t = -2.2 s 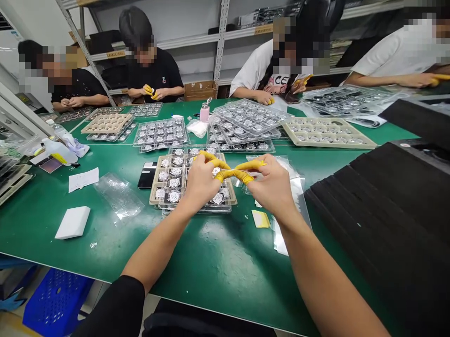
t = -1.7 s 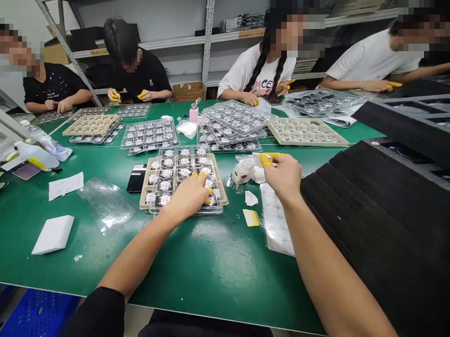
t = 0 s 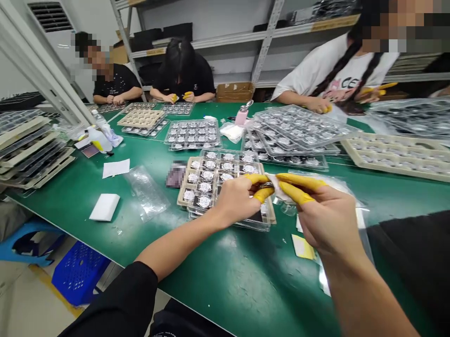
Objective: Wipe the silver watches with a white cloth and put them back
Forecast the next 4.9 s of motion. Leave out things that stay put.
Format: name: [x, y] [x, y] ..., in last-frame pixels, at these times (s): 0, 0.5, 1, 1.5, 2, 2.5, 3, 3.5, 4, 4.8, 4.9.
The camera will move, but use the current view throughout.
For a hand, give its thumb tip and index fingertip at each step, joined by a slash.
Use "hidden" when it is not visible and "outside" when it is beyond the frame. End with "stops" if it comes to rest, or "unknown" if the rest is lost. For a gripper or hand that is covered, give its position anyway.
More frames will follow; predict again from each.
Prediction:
white cloth: [277, 186] [268, 180] [280, 172] [270, 177] [269, 176] [276, 176] [272, 175] [274, 175] [270, 176] [276, 172] [277, 171]
silver watch: [266, 184] [261, 186] [267, 179] [263, 183] [263, 185] [266, 183] [265, 181] [269, 180] [261, 183] [262, 173] [269, 174]
left hand: [268, 192]/[271, 182] [262, 190]/[269, 181] [261, 186]/[271, 176] [256, 188]/[271, 179] [258, 189]/[271, 180] [259, 189]/[268, 180] [268, 186]/[265, 178] [265, 188]/[270, 179] [258, 189]/[271, 180] [271, 180]/[259, 172] [273, 182]/[265, 174]
right hand: [275, 186]/[280, 177] [286, 192]/[272, 184] [298, 188]/[284, 174] [294, 191]/[275, 178] [292, 193]/[274, 181] [295, 193]/[277, 179] [297, 194]/[278, 180] [299, 195]/[279, 182] [296, 195]/[274, 181] [295, 187]/[280, 176] [289, 185]/[278, 175]

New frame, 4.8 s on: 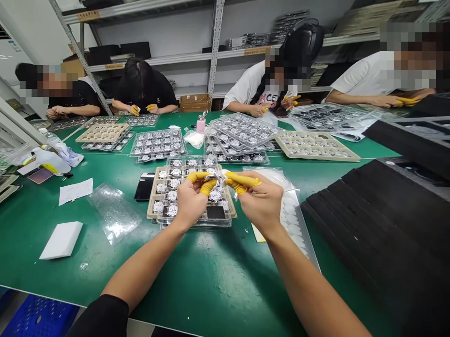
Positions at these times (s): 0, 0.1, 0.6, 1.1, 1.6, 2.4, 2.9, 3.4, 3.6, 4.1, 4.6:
white cloth: [224, 174] [224, 174] [238, 175] [226, 181] [222, 179] [225, 176] [223, 180] [252, 167] [252, 172] [256, 169] [249, 172]
silver watch: [212, 178] [216, 178] [222, 183] [216, 180] [215, 182] [217, 182] [218, 183] [213, 197] [215, 201] [213, 211] [214, 212]
left hand: [221, 182]/[213, 176] [223, 184]/[217, 177] [225, 189]/[222, 183] [225, 186]/[218, 181] [225, 185]/[220, 181] [225, 186]/[218, 179] [220, 190]/[222, 182] [218, 203]/[219, 197] [217, 201]/[223, 193] [214, 210]/[207, 210] [192, 209]/[195, 205]
right hand: [240, 184]/[227, 177] [235, 184]/[224, 178] [245, 180]/[239, 175] [223, 181]/[225, 175] [226, 183]/[222, 180] [235, 184]/[226, 178] [233, 186]/[223, 181] [258, 168]/[262, 161] [255, 169]/[260, 163] [259, 165]/[263, 161] [252, 176]/[252, 168]

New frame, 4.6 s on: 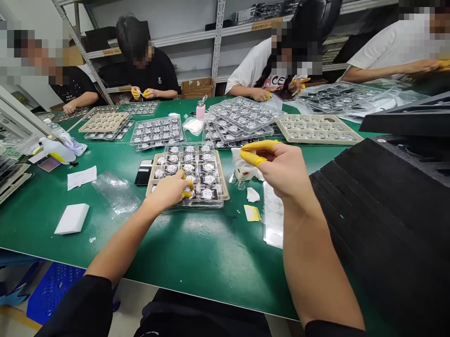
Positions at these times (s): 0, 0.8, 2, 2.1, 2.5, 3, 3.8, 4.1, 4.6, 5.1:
white cloth: [238, 154] [240, 165] [246, 166] [246, 164] [246, 159] [206, 164] [209, 161] [207, 161] [224, 154] [211, 157]
silver watch: [188, 192] [189, 190] [205, 161] [205, 161] [207, 165] [204, 169] [206, 167] [204, 168] [200, 157] [206, 164]
left hand: [187, 191]/[190, 189] [182, 190]/[190, 190] [208, 167]/[209, 159] [208, 167]/[209, 160] [209, 168]/[212, 161] [208, 172]/[211, 168] [202, 170]/[207, 165] [203, 170]/[208, 165] [204, 163]/[201, 158] [204, 169]/[208, 162]
right hand: [240, 157]/[242, 150] [242, 160]/[242, 156] [251, 170]/[247, 161] [250, 171]/[248, 162] [249, 155]/[252, 153] [211, 169]/[207, 162] [222, 170]/[207, 161] [221, 171]/[207, 162] [225, 160]/[221, 155] [216, 164]/[212, 158]

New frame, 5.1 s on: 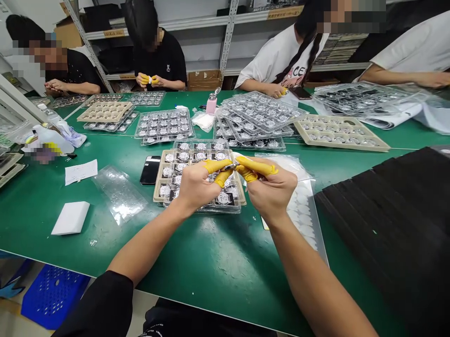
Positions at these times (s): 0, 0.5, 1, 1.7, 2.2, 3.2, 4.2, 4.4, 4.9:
white cloth: [236, 158] [249, 154] [230, 163] [233, 162] [231, 164] [238, 156] [244, 157] [243, 159] [266, 152]
silver watch: [229, 166] [222, 156] [224, 171] [226, 171] [225, 172] [231, 161] [227, 165] [227, 166] [202, 195]
left hand: [227, 172]/[232, 164] [229, 165]/[223, 159] [235, 175]/[234, 167] [221, 173]/[230, 164] [224, 172]/[231, 164] [236, 168]/[225, 160] [230, 169]/[222, 166] [231, 168]/[224, 165] [206, 197]/[205, 192]
right hand: [242, 167]/[238, 160] [253, 160]/[249, 154] [239, 171]/[231, 165] [252, 175]/[235, 166] [252, 177]/[236, 166] [242, 165]/[239, 159] [247, 158]/[251, 152] [247, 159]/[247, 153] [278, 156]/[280, 152]

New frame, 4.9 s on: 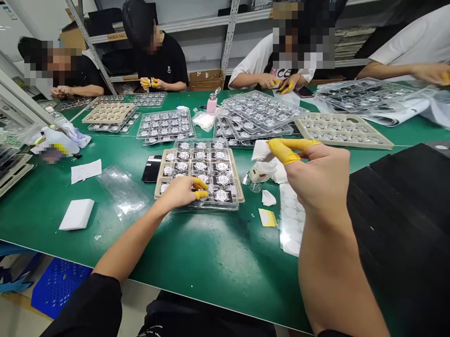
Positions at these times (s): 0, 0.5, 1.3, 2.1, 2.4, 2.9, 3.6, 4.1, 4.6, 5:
white cloth: [262, 151] [256, 157] [235, 165] [235, 165] [228, 166] [232, 163] [224, 161] [227, 157] [218, 166] [224, 160]
silver watch: hidden [178, 193] [220, 162] [227, 169] [222, 170] [225, 167] [220, 168] [220, 160] [214, 172] [218, 165]
left hand: [205, 194]/[204, 189] [170, 191]/[181, 188] [218, 169]/[220, 159] [224, 174]/[229, 166] [220, 174]/[226, 169] [222, 173]/[226, 166] [219, 174]/[224, 165] [221, 166]/[218, 159] [217, 173]/[222, 167] [217, 170]/[220, 162]
right hand: [273, 154]/[275, 150] [259, 159]/[262, 149] [236, 165]/[237, 155] [244, 169]/[234, 166] [241, 171]/[228, 168] [246, 170]/[233, 166] [233, 168]/[227, 166] [232, 164]/[229, 159] [239, 175]/[224, 166] [232, 165]/[226, 162]

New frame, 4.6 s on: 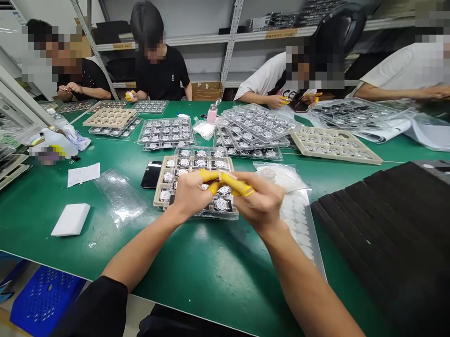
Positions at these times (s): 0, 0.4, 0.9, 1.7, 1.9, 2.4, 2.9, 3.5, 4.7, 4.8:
white cloth: [221, 175] [227, 169] [222, 172] [230, 170] [230, 173] [239, 172] [229, 170] [265, 187] hidden hidden
silver watch: [216, 181] [220, 173] [218, 179] [225, 176] [225, 179] [220, 175] [219, 173] [220, 176] [218, 177] [218, 180]
left hand: [219, 182]/[224, 175] [219, 178]/[222, 170] [215, 182]/[220, 172] [221, 181]/[230, 173] [220, 182]/[230, 175] [226, 181]/[217, 173] [223, 180]/[213, 171] [224, 181]/[216, 173] [217, 190]/[216, 179] [218, 190]/[218, 180]
right hand: [241, 185]/[227, 175] [235, 175]/[228, 171] [236, 183]/[223, 175] [228, 177]/[230, 171] [229, 178]/[230, 173] [247, 175]/[240, 172] [230, 171]/[230, 164] [248, 168]/[252, 159] [236, 186]/[225, 172] [238, 187]/[227, 175]

